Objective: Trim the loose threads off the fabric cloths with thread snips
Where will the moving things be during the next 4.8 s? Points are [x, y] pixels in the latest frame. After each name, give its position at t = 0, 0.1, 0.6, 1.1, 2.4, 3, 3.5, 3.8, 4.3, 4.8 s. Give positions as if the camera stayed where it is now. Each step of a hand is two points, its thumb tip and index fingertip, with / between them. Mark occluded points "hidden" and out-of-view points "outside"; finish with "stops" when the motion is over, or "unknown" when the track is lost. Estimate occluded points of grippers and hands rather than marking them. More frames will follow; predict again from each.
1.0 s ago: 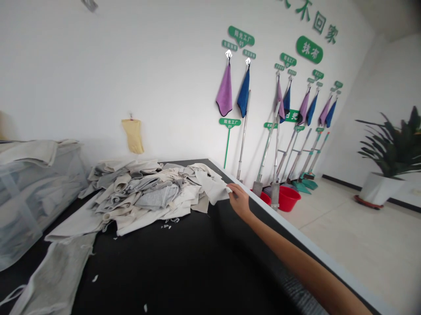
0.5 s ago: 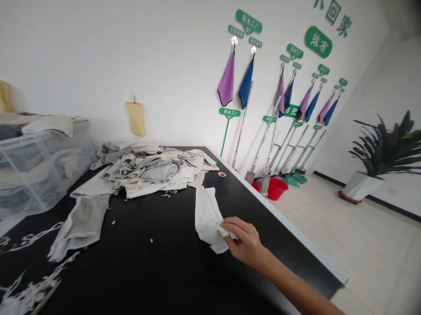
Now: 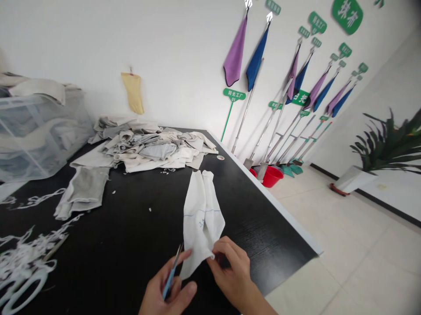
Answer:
white cloth with blue line: [202, 219] [202, 221] [204, 222] [206, 221] [202, 229] [204, 222] [256, 124] [225, 199] [198, 276] [197, 273]
blue thread snips: [172, 273] [182, 272] [184, 279] [180, 284] [148, 256] [131, 220] [201, 85] [173, 170] [143, 249] [155, 267]
left hand: [195, 277]/[189, 254] [204, 279]/[187, 247] [199, 285]/[186, 245] [205, 300]/[186, 255] [142, 259]/[153, 243] [131, 223]/[140, 214] [202, 89]/[190, 98] [175, 173]/[177, 170] [141, 248]/[163, 230] [139, 264]/[165, 247]
right hand: [210, 254]/[212, 260] [211, 258]/[212, 265] [203, 270]/[203, 279] [210, 271]/[211, 280] [224, 280]/[214, 254] [259, 252]/[252, 247] outside/[375, 121] [250, 276]/[240, 284] [216, 277]/[211, 249] [234, 257]/[234, 235]

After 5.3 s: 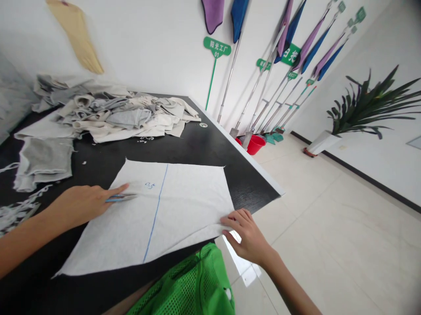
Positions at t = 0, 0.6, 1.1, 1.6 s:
blue thread snips: [120, 198] [116, 192] [112, 193] hidden
left hand: [110, 197]/[128, 184] [100, 192]/[117, 180] [94, 195]/[111, 182] unknown
right hand: [228, 231]/[223, 223] [229, 262]/[218, 258] [199, 227]/[193, 202] [203, 198]/[196, 182]

